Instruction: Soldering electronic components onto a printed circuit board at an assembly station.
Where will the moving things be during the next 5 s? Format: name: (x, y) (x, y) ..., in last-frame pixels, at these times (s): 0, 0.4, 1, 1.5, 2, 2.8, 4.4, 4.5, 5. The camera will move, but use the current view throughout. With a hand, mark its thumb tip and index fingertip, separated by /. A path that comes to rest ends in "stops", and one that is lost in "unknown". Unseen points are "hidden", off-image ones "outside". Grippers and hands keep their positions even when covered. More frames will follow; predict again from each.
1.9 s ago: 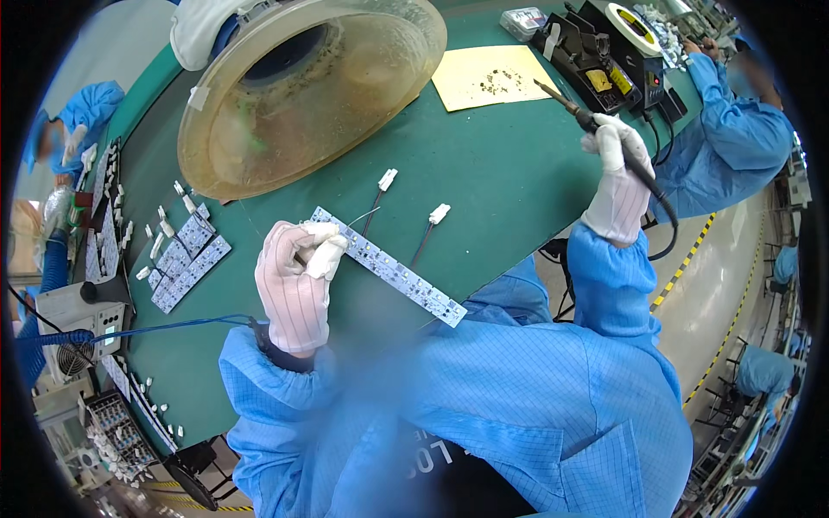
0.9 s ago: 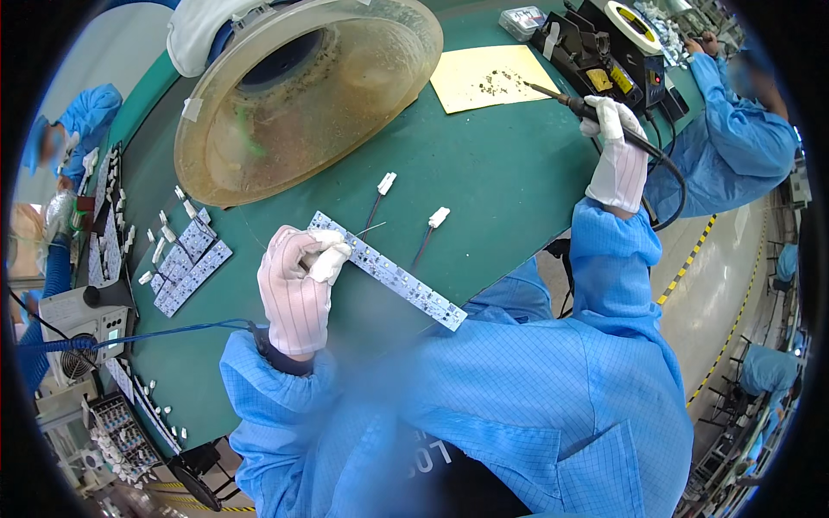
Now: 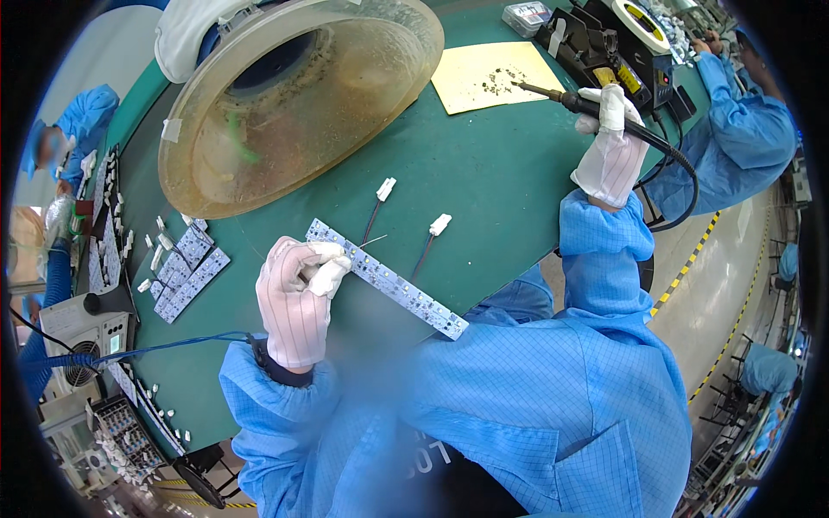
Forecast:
black soldering iron: (580, 105) (565, 68) (586, 67) (586, 133) (580, 118) (579, 117) (383, 233) stops
thin solder wire: (352, 250) (352, 249) (352, 247) (353, 249) (353, 247) (353, 248) (305, 237) stops
left hand: (345, 265)/(323, 262) (345, 265)/(321, 262) (344, 265)/(321, 262) (339, 263)/(325, 257) (344, 263)/(322, 260) (343, 263)/(322, 260) (302, 255)/(288, 252) (301, 255)/(288, 253) (296, 251)/(287, 250)
right hand: (611, 91)/(591, 91) (602, 75)/(566, 60) (634, 84)/(591, 57) (617, 122)/(588, 122) (600, 92)/(582, 103) (598, 92)/(580, 105) (397, 249)/(391, 214) stops

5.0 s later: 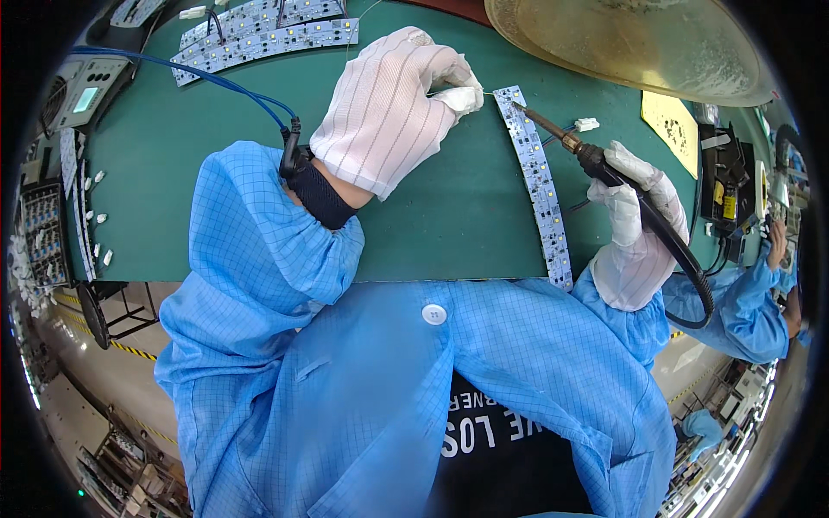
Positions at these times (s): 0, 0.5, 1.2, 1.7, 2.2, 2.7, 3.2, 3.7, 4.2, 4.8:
right hand: (609, 189)/(610, 157) (599, 193)/(607, 163) (595, 192)/(607, 165) (598, 192)/(607, 163) (615, 192)/(619, 159) (621, 190)/(621, 155) (622, 182)/(618, 149) (622, 183)/(618, 149) (627, 189)/(625, 157) (616, 185)/(616, 152)

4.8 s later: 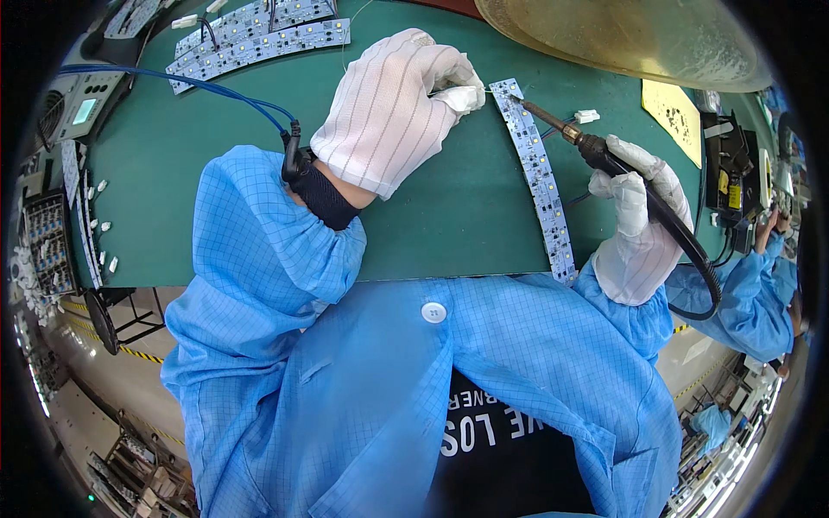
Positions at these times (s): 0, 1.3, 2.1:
black soldering iron: (597, 154) (720, 161) (702, 217)
right hand: (617, 176)/(616, 143) (731, 176)/(726, 158) (730, 279)/(712, 203)

